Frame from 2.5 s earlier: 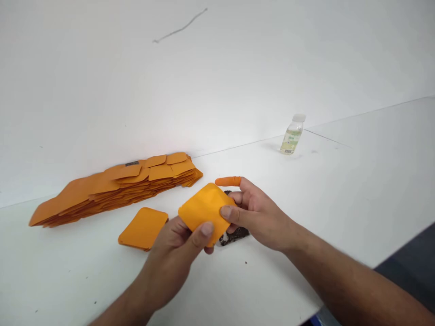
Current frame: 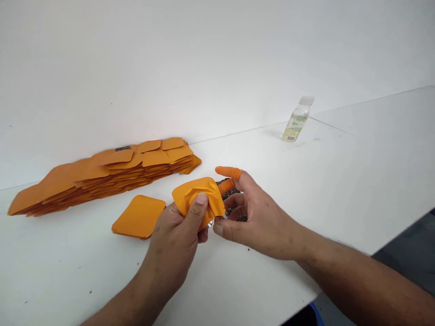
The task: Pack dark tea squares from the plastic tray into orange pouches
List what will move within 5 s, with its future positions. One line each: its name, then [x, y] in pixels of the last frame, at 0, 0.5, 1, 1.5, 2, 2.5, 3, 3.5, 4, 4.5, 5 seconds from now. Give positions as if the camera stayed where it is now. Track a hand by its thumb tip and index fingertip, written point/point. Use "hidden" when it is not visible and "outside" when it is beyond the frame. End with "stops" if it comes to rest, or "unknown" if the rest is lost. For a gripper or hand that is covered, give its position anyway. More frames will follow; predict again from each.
orange pouch: [198, 199] [197, 199] [194, 206] [197, 209] [204, 206] [209, 205] [230, 218] [242, 235] [239, 241] [209, 224] [186, 211]
left hand: [205, 195]/[207, 220] [215, 195]/[211, 210] [206, 193]/[208, 228] [209, 195]/[216, 229] [202, 202]/[215, 229] [205, 201]/[218, 226] [210, 202]/[207, 233] [230, 232]/[241, 197] [222, 237]/[233, 215] [202, 227]/[202, 202] [197, 218]/[190, 191]
right hand: [213, 223]/[216, 174] [218, 208]/[212, 178] [221, 213]/[217, 180] [222, 214]/[220, 180] [227, 204]/[231, 170] [216, 204]/[217, 180] [222, 214]/[221, 181] [222, 233]/[214, 199] [229, 236]/[214, 195] [244, 176]/[237, 163] [233, 192]/[201, 174]

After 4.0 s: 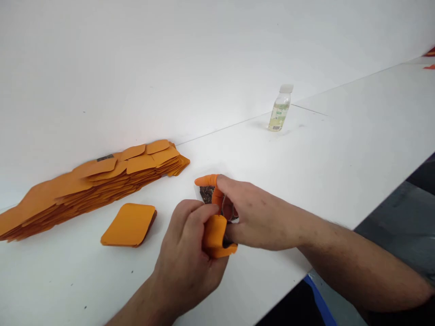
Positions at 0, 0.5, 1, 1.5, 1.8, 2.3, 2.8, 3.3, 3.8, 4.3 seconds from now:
orange pouch: [217, 236] [181, 226] [167, 216] [173, 216] [181, 214] [184, 214] [185, 212] [178, 210] [114, 163] [125, 158]
dark tea square: hidden [227, 210] [227, 210] [224, 207] [198, 190] [188, 201] hidden hidden hidden hidden
left hand: [211, 234]/[217, 211] [191, 227]/[186, 202] [186, 219]/[175, 193] [186, 223]/[180, 195] [189, 218]/[184, 191] [197, 216]/[183, 192] [200, 216]/[181, 193] [189, 205]/[190, 210] [115, 155]/[99, 158] [142, 226]/[129, 228]
right hand: [216, 232]/[199, 194] [227, 171]/[218, 159] [222, 188]/[188, 174] [215, 185]/[185, 172] [210, 181]/[198, 139] [205, 196]/[188, 156] [193, 205]/[180, 171] [201, 199]/[187, 161] [209, 174]/[209, 150] [215, 171]/[214, 152]

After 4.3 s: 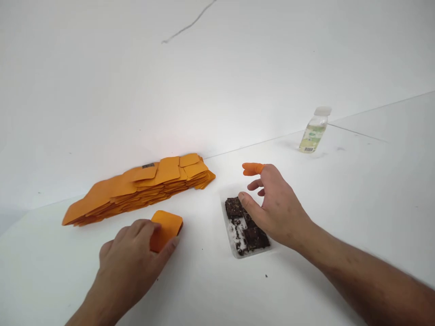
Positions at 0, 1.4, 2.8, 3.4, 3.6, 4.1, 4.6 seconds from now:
orange pouch: [164, 230] [216, 248] [225, 245] [199, 221] [203, 223] [212, 231] [228, 234]
left hand: [172, 235]/[160, 233] [206, 251]/[204, 274] [226, 248]/[231, 265] [213, 212]/[210, 233] [218, 216]/[218, 237] [205, 215]/[219, 245] [213, 225]/[223, 269]
right hand: [245, 193]/[245, 174] [230, 219]/[220, 189] [230, 240]/[218, 193] [217, 236]/[224, 193] [222, 228]/[221, 198] [223, 224]/[221, 195] [218, 233]/[221, 196]

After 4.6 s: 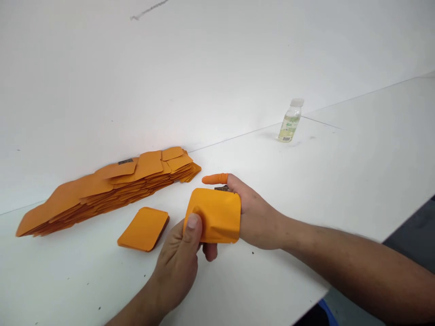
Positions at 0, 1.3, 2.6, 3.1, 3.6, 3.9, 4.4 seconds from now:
orange pouch: [213, 216] [198, 233] [202, 238] [206, 233] [206, 233] [214, 237] [215, 238]
dark tea square: hidden [246, 218] [225, 209] [201, 217] [207, 227] [211, 230] hidden
left hand: [198, 211]/[211, 252] [203, 230]/[199, 212] [205, 237]/[204, 214] [210, 238]/[206, 218] [209, 236]/[203, 207] [214, 239]/[211, 209] [222, 244]/[207, 208]
right hand: [204, 217]/[206, 184] [243, 187]/[226, 167] [232, 194]/[221, 143] [219, 218]/[214, 181] [224, 223]/[207, 182] [218, 229]/[206, 188] [222, 227]/[202, 187]

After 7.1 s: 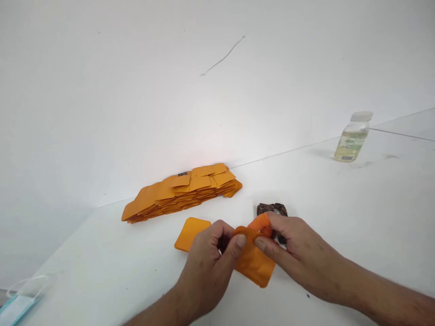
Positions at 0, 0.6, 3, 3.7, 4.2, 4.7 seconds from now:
orange pouch: [254, 256] [257, 234] [244, 262] [252, 269] stops
orange pouch with tea square: [178, 180] [179, 181] [176, 276] [232, 255] [254, 242] [254, 239]
left hand: [241, 228]/[231, 246] [182, 171]/[176, 168] [176, 266]/[161, 264] [225, 253]/[215, 242] [230, 228]/[242, 224] [230, 226]/[240, 223]
right hand: [257, 235]/[264, 249] [266, 221]/[259, 216] [250, 248]/[244, 253] [262, 249]/[244, 218] [280, 227]/[263, 208] [274, 223]/[259, 208]

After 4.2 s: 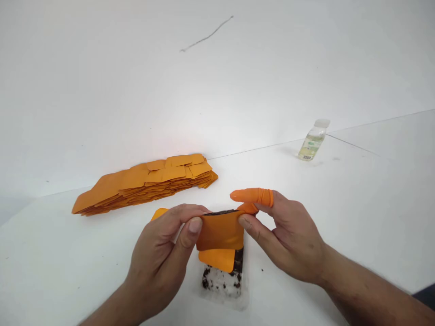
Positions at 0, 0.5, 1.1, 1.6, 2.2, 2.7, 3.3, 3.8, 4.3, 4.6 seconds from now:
orange pouch with tea square: [220, 231] [221, 228] [220, 229] [228, 241] [216, 221] [228, 245] [228, 248] [144, 171] [152, 166] [151, 166]
left hand: [198, 219]/[210, 215] [198, 217]/[209, 214] [199, 219]/[211, 223] [213, 229]/[221, 230] [198, 205]/[200, 217] [224, 219]/[203, 242] [218, 226]/[204, 244] [135, 161]/[139, 171] [154, 156]/[147, 153] [145, 158]/[138, 164]
right hand: [245, 216]/[231, 200] [240, 213]/[228, 200] [231, 228]/[216, 215] [228, 230]/[216, 229] [233, 224]/[231, 189] [232, 227]/[223, 206] [229, 218]/[223, 200] [235, 195]/[236, 182] stops

